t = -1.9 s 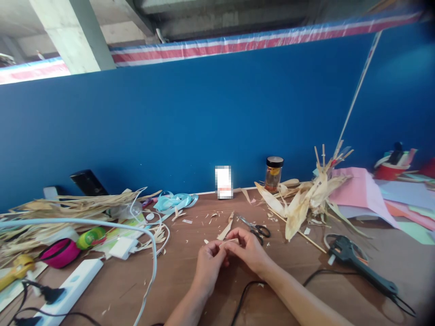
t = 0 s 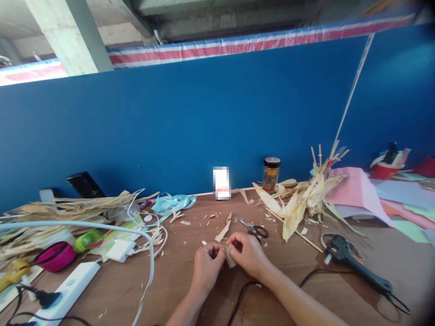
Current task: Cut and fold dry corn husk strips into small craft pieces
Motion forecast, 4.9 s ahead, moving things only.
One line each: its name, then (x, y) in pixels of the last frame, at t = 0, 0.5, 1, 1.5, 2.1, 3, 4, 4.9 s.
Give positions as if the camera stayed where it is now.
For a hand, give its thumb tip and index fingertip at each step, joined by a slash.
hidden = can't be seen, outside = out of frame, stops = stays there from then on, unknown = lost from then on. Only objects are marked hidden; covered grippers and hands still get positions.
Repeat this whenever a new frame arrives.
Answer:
small dry corn husk piece: (229, 256) (228, 254) (226, 251) (226, 250) (226, 243) (229, 250) (224, 252) (229, 251)
left hand: (226, 247)/(227, 252) (227, 247)/(227, 253) (224, 245)/(224, 253) (222, 243)/(223, 249) (218, 242)/(222, 247) (227, 248)/(230, 251) (222, 243)/(224, 251) (227, 247)/(230, 251)
right hand: (232, 247)/(229, 247) (231, 244)/(227, 245) (236, 239)/(233, 240) (231, 240)/(230, 241) (233, 237)/(233, 242) (231, 240)/(228, 241) (226, 251)/(228, 255) (229, 239)/(232, 244)

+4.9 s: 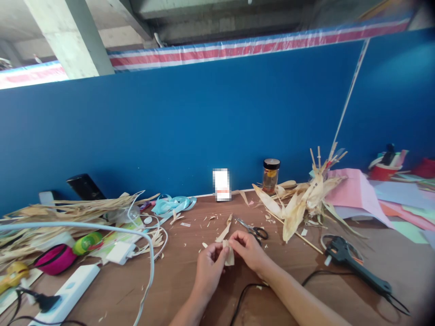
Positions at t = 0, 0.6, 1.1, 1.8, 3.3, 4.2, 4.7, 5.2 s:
small dry corn husk piece: (229, 254) (222, 245) (222, 244) (212, 238) (211, 241) stops
black-handled scissors: (252, 230) (249, 228) (252, 231) (231, 238) (225, 254) stops
left hand: (227, 249)/(230, 253) (219, 243)/(220, 241) (220, 245)/(221, 242) (212, 239)/(209, 234) (209, 239)/(206, 234) (211, 239)/(205, 230) stops
right hand: (229, 241)/(232, 246) (243, 234)/(243, 235) (255, 236)/(257, 230) (232, 245)/(228, 233) (226, 267)/(222, 254) (228, 262)/(223, 255) stops

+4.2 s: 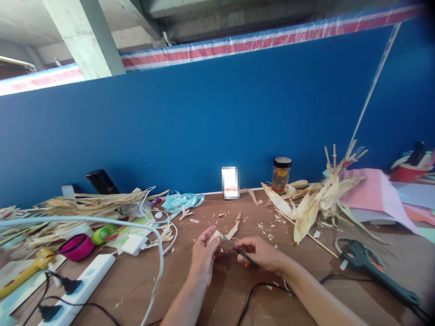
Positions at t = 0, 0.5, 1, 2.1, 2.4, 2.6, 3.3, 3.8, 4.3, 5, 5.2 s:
black-handled scissors: (238, 251) (238, 251) (238, 251) (238, 250) (244, 237) (257, 225) (258, 230) (262, 222) (263, 224) (264, 223) (268, 225)
right hand: (238, 259)/(232, 252) (238, 259)/(233, 253) (238, 259)/(233, 253) (237, 259)/(234, 254) (244, 244)/(243, 236) (261, 232)/(262, 230) (262, 239)/(262, 231) (266, 231)/(268, 225) (265, 231)/(268, 228) (267, 229)/(269, 228) (271, 230)/(274, 228)

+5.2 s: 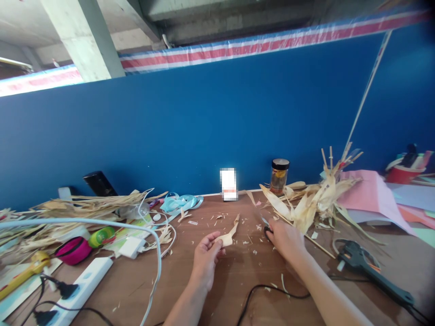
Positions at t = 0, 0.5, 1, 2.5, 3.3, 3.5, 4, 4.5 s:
small dry corn husk piece: (225, 240) (226, 242) (227, 244) (238, 257) (241, 245) (237, 252) (234, 252) (233, 249)
left hand: (222, 239)/(219, 234) (221, 239)/(220, 236) (222, 239)/(220, 237) (235, 248)/(231, 238) (230, 243)/(229, 237) (237, 248)/(236, 245) (232, 246)/(234, 249) (234, 247)/(233, 244)
right hand: (269, 231)/(272, 230) (266, 233)/(269, 232) (270, 232)/(271, 234) (236, 245)/(237, 251) (242, 237)/(242, 242) (239, 243)/(238, 244) (237, 244)/(234, 242) (237, 246)/(233, 245)

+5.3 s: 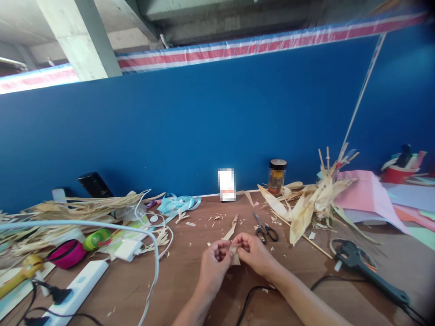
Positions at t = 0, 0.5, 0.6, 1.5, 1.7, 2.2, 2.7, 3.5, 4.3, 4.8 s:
small dry corn husk piece: (235, 255) (235, 259) (236, 260) (234, 260) (236, 262) (236, 262) (232, 260) (232, 252) (232, 254) (224, 248)
left hand: (235, 251)/(231, 245) (232, 248)/(233, 254) (232, 249)/(233, 255) (230, 249)/(231, 254) (231, 250)/(232, 253) (232, 251)/(233, 254) (230, 248)/(231, 251) (234, 250)/(232, 251) (229, 247)/(230, 250) (221, 243)/(223, 242)
right hand: (236, 250)/(233, 247) (234, 248)/(235, 249) (234, 249)/(235, 251) (236, 249)/(236, 253) (236, 250)/(236, 254) (236, 250)/(236, 253) (235, 250)/(235, 253) (236, 252)/(237, 251) (237, 250)/(235, 249) (263, 232)/(266, 230)

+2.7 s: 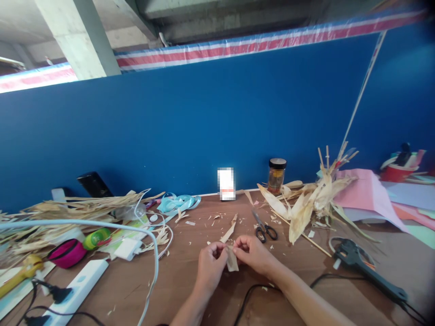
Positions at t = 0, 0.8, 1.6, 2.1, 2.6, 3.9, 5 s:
small dry corn husk piece: (232, 259) (232, 251) (231, 253) (223, 247) (207, 238) (229, 245) (228, 245)
black-handled scissors: (262, 227) (262, 227) (262, 227) (260, 227) (257, 217) (240, 237) (261, 226)
left hand: (229, 247)/(231, 250) (233, 249)/(232, 250) (229, 246)/(230, 249) (221, 242)/(222, 241) (206, 235)/(205, 232) (224, 243)/(223, 241) (224, 243)/(223, 245)
right hand: (234, 249)/(235, 251) (235, 251)/(236, 250) (237, 249)/(234, 247) (263, 231)/(265, 229) (259, 226)/(257, 217) (236, 242)/(236, 231) (262, 229)/(260, 230)

